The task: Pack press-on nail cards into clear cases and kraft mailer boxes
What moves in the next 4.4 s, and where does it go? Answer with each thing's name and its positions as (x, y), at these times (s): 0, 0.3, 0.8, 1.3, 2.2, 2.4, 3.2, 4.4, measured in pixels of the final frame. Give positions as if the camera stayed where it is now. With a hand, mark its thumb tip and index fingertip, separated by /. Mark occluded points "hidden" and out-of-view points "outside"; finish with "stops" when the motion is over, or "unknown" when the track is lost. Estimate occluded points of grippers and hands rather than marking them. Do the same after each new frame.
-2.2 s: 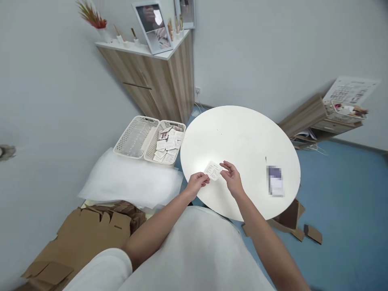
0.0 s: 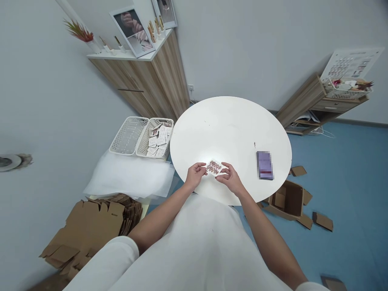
white card of reddish press-on nails: (214, 168) (211, 169) (188, 162) (180, 162) (180, 157) (178, 153) (177, 147) (177, 148)
left hand: (206, 169)/(206, 165) (207, 176)/(203, 162) (187, 172)/(187, 159) (181, 170)/(182, 161) (179, 174)/(181, 164) (179, 170)/(180, 159) (179, 164)/(178, 154) (181, 189)/(183, 181)
right hand: (217, 179)/(221, 164) (213, 178)/(216, 160) (194, 172)/(197, 156) (187, 171)/(190, 159) (184, 174)/(185, 167) (182, 170)/(183, 162) (180, 164)/(182, 155) (196, 187)/(191, 178)

